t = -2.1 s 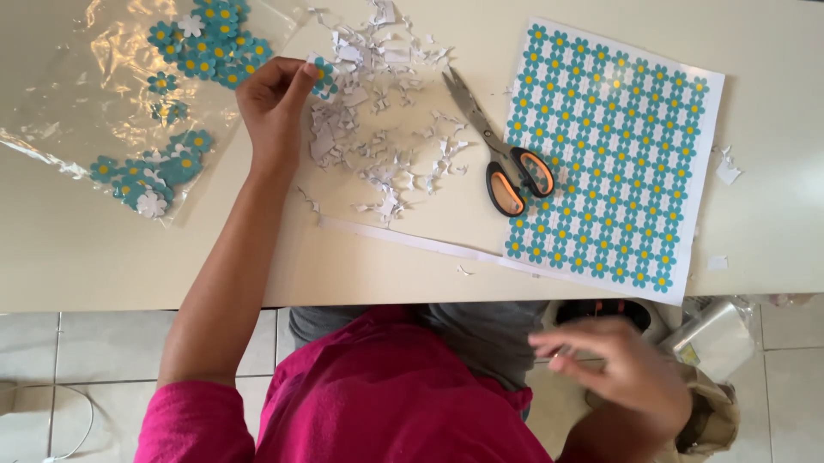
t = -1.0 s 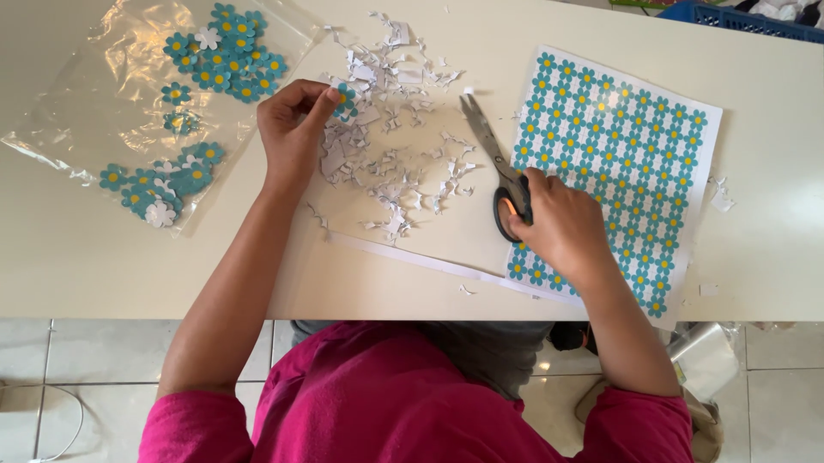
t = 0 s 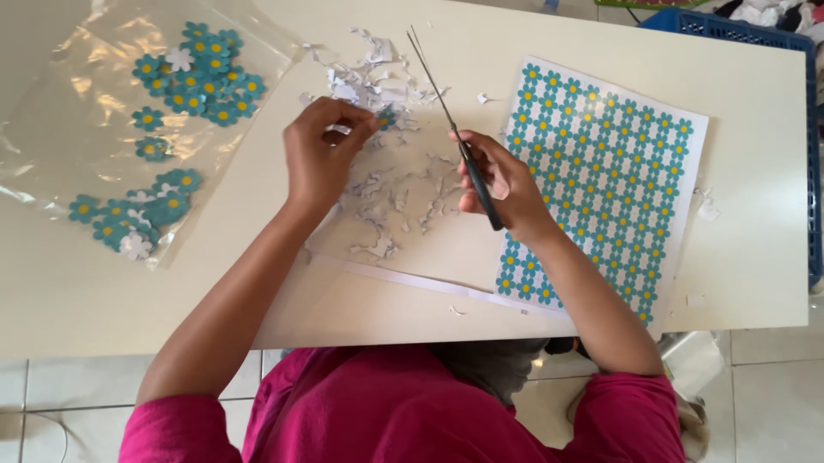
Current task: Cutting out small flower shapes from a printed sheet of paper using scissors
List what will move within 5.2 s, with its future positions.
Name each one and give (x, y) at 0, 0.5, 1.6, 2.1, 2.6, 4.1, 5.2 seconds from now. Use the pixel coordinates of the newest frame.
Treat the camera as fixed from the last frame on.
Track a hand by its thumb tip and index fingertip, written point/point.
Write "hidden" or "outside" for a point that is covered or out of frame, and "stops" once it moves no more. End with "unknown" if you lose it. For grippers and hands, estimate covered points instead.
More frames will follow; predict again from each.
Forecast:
black and orange scissors: (458, 139) (430, 177) (417, 182) (419, 183) (412, 176) (405, 183) (411, 184)
small teal paper flower piece: (384, 118) (392, 139) (391, 158) (393, 158) (388, 151) (360, 131) (387, 144)
left hand: (376, 122)/(367, 118) (386, 145)/(385, 121) (388, 163)/(375, 165) (388, 165)/(373, 161) (380, 153)/(376, 142) (357, 134)/(342, 119) (384, 156)/(372, 139)
right hand: (451, 211)/(458, 138) (433, 244)/(424, 178) (445, 251)/(412, 199) (446, 247)/(416, 202) (435, 219)/(412, 204) (437, 224)/(406, 211) (432, 211)/(411, 210)

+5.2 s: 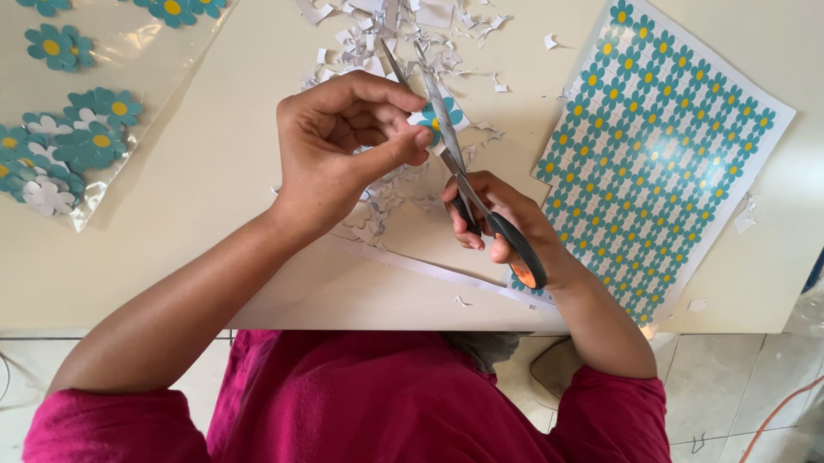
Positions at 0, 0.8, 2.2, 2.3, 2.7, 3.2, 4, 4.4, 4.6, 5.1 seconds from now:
black and orange scissors: (462, 181) (536, 172) (477, 172) (474, 185) (469, 190) (464, 190) (481, 193) (483, 195) (478, 196) (472, 196)
small teal paper flower piece: (439, 120) (433, 124) (427, 138) (430, 141) (437, 154) (431, 156) (435, 157) (442, 166) (442, 165) (436, 170)
left hand: (432, 137)/(419, 106) (420, 134)/(440, 100) (434, 131)/(425, 116) (437, 134)/(421, 121) (438, 146)/(425, 142) (431, 130)/(421, 136) (439, 143)/(424, 131) (440, 151)/(423, 144) stops
right hand: (485, 225)/(446, 203) (483, 226)/(503, 170) (459, 231)/(464, 183) (458, 251)/(460, 196) (460, 266)/(455, 207) (457, 262)/(454, 204) (468, 260)/(469, 199) (502, 272)/(461, 211) (504, 278)/(457, 214) (491, 272)/(456, 215)

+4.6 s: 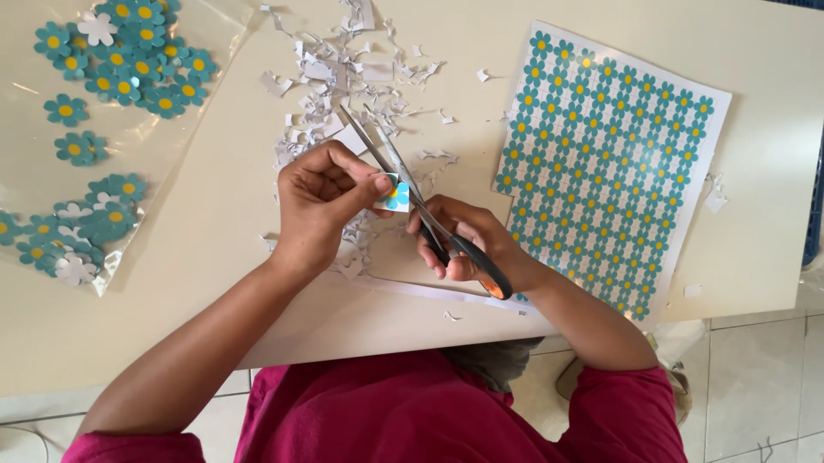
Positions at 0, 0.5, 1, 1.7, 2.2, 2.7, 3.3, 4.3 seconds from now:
small teal paper flower piece: (393, 192) (388, 197) (391, 195) (391, 189) (371, 186) (375, 164) (376, 164) (376, 181)
left hand: (387, 178)/(373, 177) (385, 179)/(373, 176) (385, 182)/(375, 180) (385, 184)/(369, 162) (373, 168)/(344, 154) (383, 175)/(361, 150) (375, 171)/(341, 145) (374, 174)/(343, 171)
right hand: (451, 277)/(414, 232) (441, 275)/(414, 233) (431, 277)/(407, 234) (426, 276)/(412, 233) (424, 272)/(415, 237) (428, 267)/(419, 228) (428, 267)/(419, 226) (438, 274)/(417, 240)

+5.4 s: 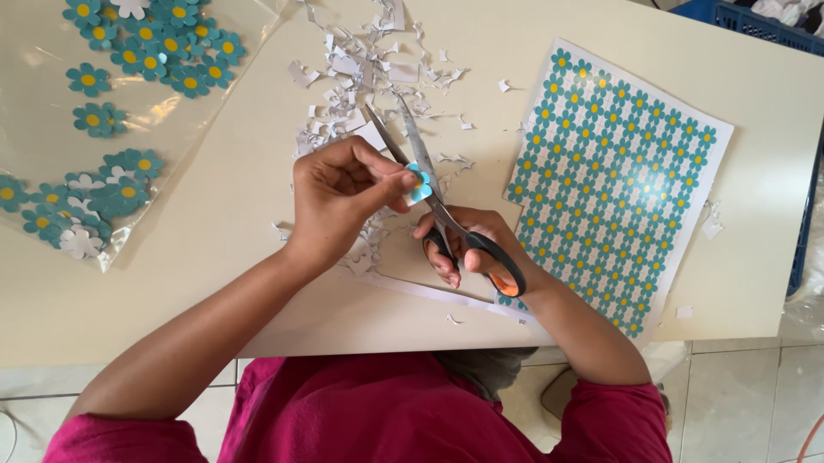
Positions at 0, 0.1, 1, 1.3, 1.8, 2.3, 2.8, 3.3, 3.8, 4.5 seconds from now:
small teal paper flower piece: (416, 183) (419, 183) (417, 177) (415, 175) (405, 175) (409, 187) (394, 184) (399, 162) stops
left hand: (415, 180)/(403, 173) (420, 182)/(405, 178) (415, 176)/(400, 167) (411, 175)/(400, 163) (393, 157)/(356, 133) (403, 169)/(360, 143) (392, 155)/(338, 133) (408, 170)/(390, 148) (409, 167)/(399, 145) (399, 157)/(360, 139)
right hand: (468, 265)/(420, 234) (464, 264)/(418, 235) (456, 262)/(429, 230) (453, 263)/(428, 230) (454, 263)/(435, 229) (452, 270)/(430, 230) (453, 262)/(428, 234) (448, 265)/(428, 220) (449, 261)/(431, 223) (453, 271)/(425, 225)

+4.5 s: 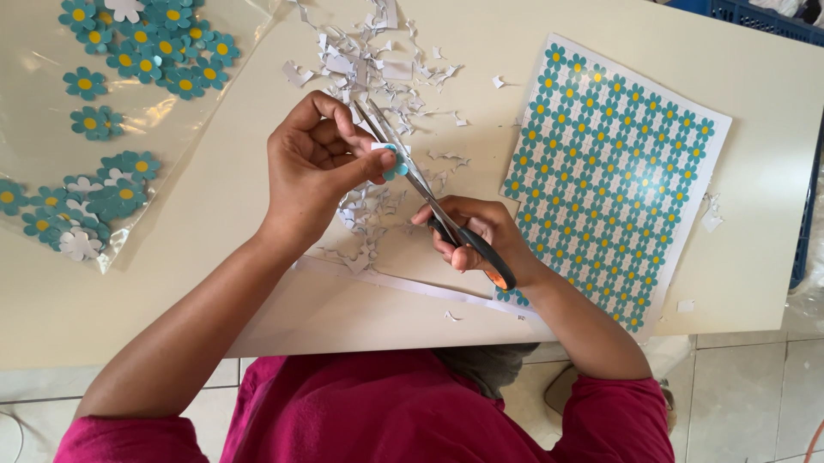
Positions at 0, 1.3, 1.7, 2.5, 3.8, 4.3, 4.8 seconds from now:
left hand: (393, 154)/(353, 136) (399, 158)/(381, 141) (392, 152)/(364, 140) (381, 145)/(361, 140) (386, 167)/(328, 122) stops
right hand: (448, 266)/(421, 221) (446, 257)/(424, 219) (448, 259)/(425, 221) (474, 254)/(424, 221) (446, 254)/(416, 222) (444, 246)/(419, 220) (444, 246)/(416, 217)

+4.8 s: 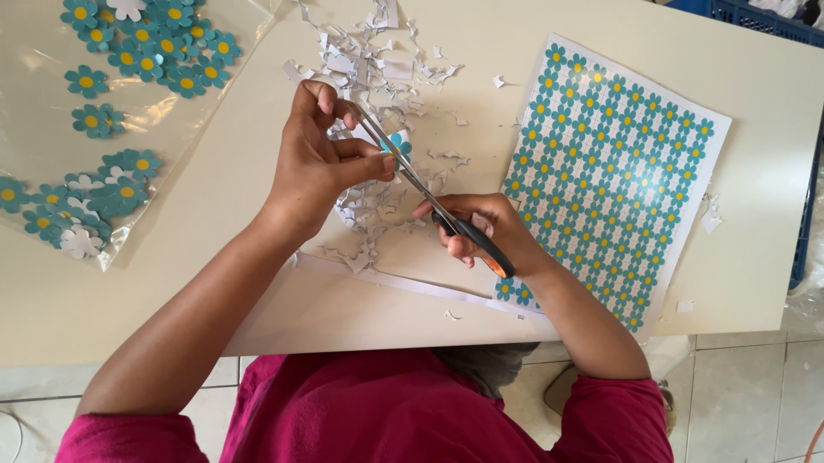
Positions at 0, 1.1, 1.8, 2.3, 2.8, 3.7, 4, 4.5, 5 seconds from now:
black and orange scissors: (434, 203) (473, 188) (443, 213) stops
small teal paper flower piece: (397, 148) (434, 214) (410, 176) (410, 175) (409, 174) (401, 172) (400, 169) (400, 160) (407, 170)
left hand: (392, 165)/(332, 120) (433, 223)/(432, 177) (414, 184)/(407, 164) (414, 183)/(407, 166) (414, 183)/(407, 163) (405, 182)/(373, 141) (399, 169)/(343, 135) (401, 170)/(366, 141) (405, 172)/(396, 156)
right hand: (445, 244)/(417, 216) (444, 221)/(455, 195) (454, 275)/(424, 232) (442, 269)/(423, 229) (437, 262)/(425, 232) (441, 270)/(428, 232) (450, 263)/(433, 236) (450, 266)/(433, 233) (444, 274)/(423, 231)

